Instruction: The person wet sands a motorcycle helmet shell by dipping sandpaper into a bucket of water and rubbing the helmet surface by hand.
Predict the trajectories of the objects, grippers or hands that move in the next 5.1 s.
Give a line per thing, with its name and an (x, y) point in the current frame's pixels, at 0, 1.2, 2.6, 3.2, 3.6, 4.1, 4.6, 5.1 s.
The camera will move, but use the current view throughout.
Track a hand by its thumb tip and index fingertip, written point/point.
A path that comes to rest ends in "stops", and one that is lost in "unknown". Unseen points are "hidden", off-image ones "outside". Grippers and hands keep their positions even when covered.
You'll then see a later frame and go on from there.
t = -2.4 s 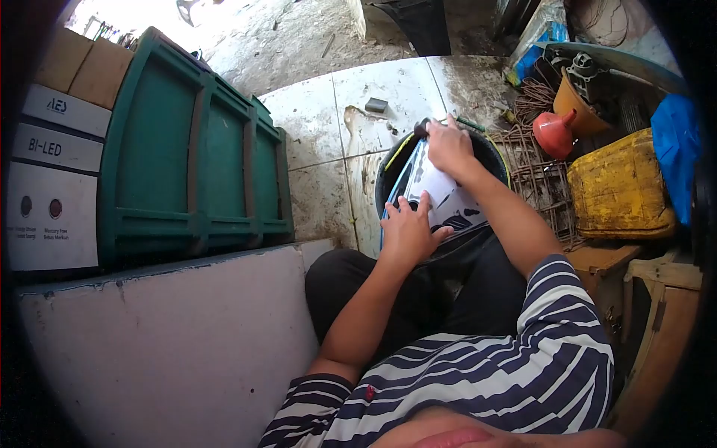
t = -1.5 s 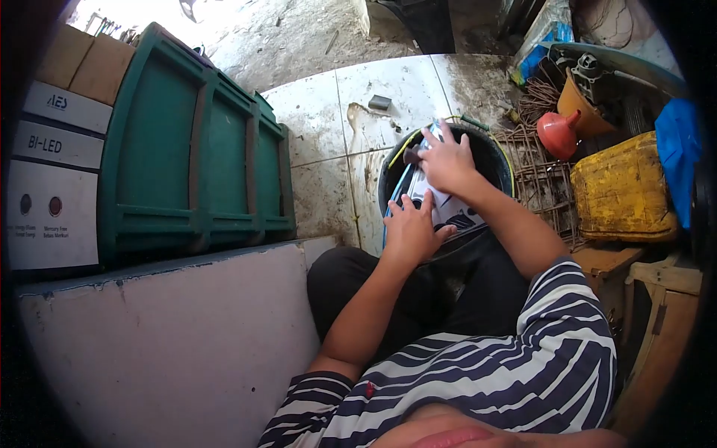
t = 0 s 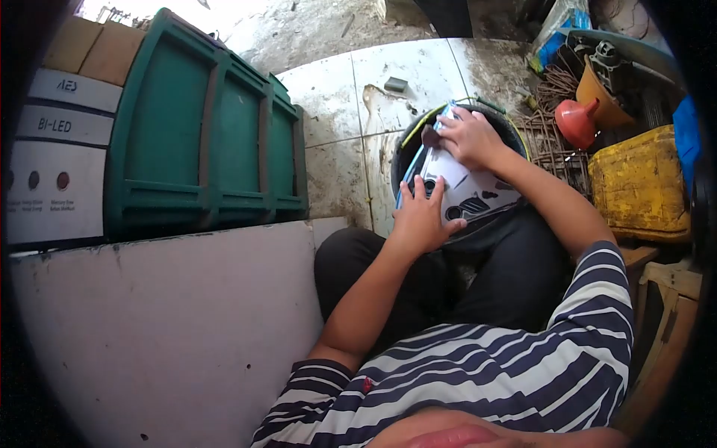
piece of dark sandpaper: (431, 137) (427, 129) (426, 131) (429, 131) (432, 126) (427, 133) (439, 126) (450, 152)
right hand: (444, 144)/(440, 135) (442, 137)/(436, 124) (439, 137)/(438, 119) (446, 133)/(440, 122) (453, 132)/(441, 119) (445, 133)/(435, 122) (455, 139)/(445, 129) (467, 163)/(456, 151)

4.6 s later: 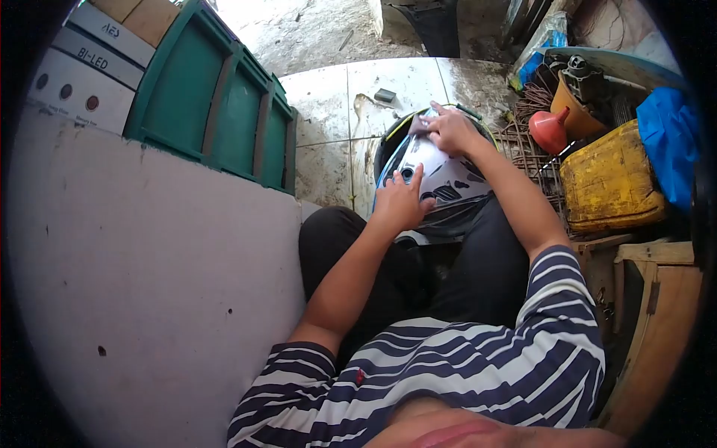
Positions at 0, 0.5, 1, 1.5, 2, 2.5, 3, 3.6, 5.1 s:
piece of dark sandpaper: (420, 125) (429, 146) (426, 135) (424, 146) (428, 123) (424, 137) (421, 137) (426, 137) (427, 131)
left hand: (432, 202)/(417, 166) (432, 205)/(412, 174) (431, 203)/(411, 174) (435, 204)/(413, 173) (441, 212)/(429, 177) unknown
right hand: (433, 137)/(426, 129) (443, 155)/(434, 146) (445, 144)/(438, 134) (441, 153)/(435, 149) (441, 131)/(435, 123) (435, 147)/(432, 136) (428, 146)/(417, 130) (429, 134)/(425, 131) (428, 139)/(423, 127)

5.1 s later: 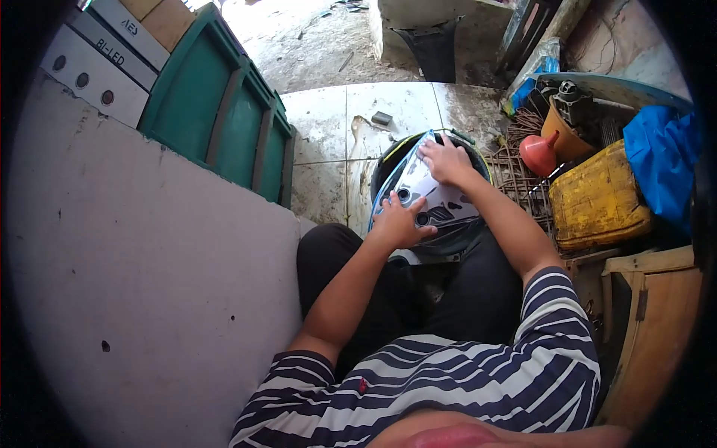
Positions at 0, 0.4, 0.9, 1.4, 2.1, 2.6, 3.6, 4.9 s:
right hand: (424, 162)/(419, 151) (428, 160)/(424, 150) (412, 170)/(426, 151) (408, 160)/(425, 141) (424, 161)/(427, 146) (429, 174)/(431, 156) (421, 163)/(422, 151) (420, 156)/(422, 146)

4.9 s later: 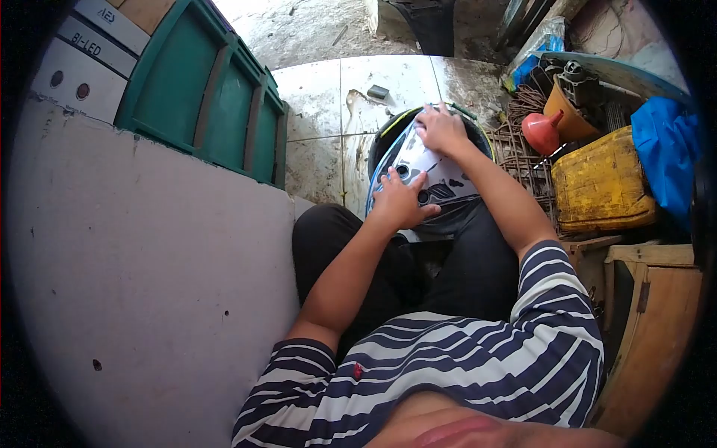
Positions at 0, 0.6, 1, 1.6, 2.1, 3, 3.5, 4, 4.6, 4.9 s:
piece of dark sandpaper: (420, 125) (424, 116) (425, 118) (424, 117) (414, 135) (416, 134) (434, 113) (421, 126) (418, 125) (421, 118)
right hand: (420, 131)/(422, 121) (422, 125)/(420, 117) (425, 125)/(421, 117) (427, 127)/(419, 119) (420, 141)/(413, 130) (421, 140)/(414, 133) (435, 120)/(433, 116) (419, 134)/(424, 121) (410, 129)/(424, 121) (416, 127)/(425, 116)

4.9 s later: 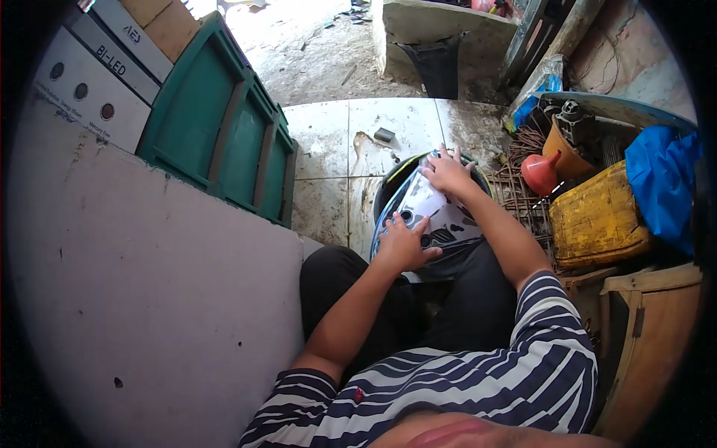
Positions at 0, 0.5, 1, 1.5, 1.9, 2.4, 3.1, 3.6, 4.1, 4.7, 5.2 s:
piece of dark sandpaper: (426, 165) (427, 172) (434, 194) (432, 196) (440, 187) (432, 192) (427, 198) (441, 197) (438, 202) (441, 206) (453, 204)
left hand: (439, 254)/(424, 217) (440, 251)/(426, 215) (439, 252)/(424, 216) (437, 250)/(422, 218) (437, 249)/(423, 218) (431, 251)/(422, 220) (431, 245)/(421, 221) (433, 246)/(421, 220) (435, 247)/(421, 221) (414, 236)/(410, 218) (407, 251)/(406, 211)
right hand: (420, 174)/(429, 162) (422, 182)/(428, 163) (441, 206)/(434, 193) (443, 214)/(431, 199) (450, 204)/(444, 188) (444, 206)/(434, 193) (433, 205)/(427, 200) (452, 189)/(446, 168) (442, 211)/(441, 201) (436, 242)/(434, 215) (433, 255)/(436, 220)

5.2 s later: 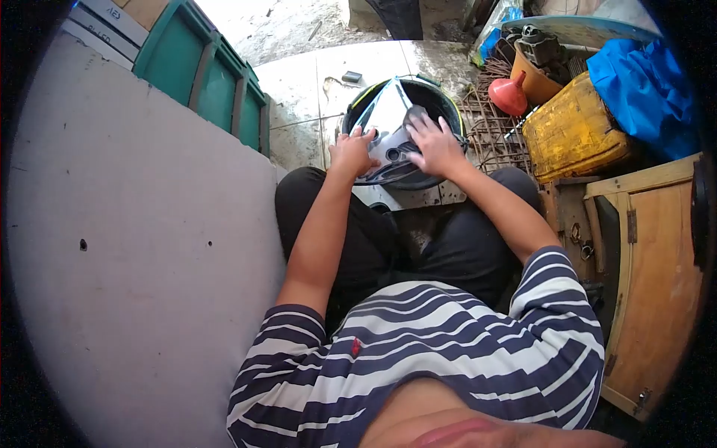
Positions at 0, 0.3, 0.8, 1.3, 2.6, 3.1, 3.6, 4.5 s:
piece of dark sandpaper: (416, 116) (415, 125) (421, 113) (416, 120) (399, 127) (400, 124) (415, 109) (409, 116)
left hand: (378, 167)/(372, 130) (379, 170)/(374, 132) (375, 159)/(373, 129) (377, 156)/(373, 129) (378, 150)/(373, 128) (373, 148)/(373, 129) stops
right hand: (403, 167)/(402, 134) (401, 163)/(407, 132) (406, 149)/(411, 120) (399, 159)/(408, 122) (395, 165)/(388, 135) (394, 166)/(391, 132) (401, 146)/(411, 116) (401, 151)/(402, 126)

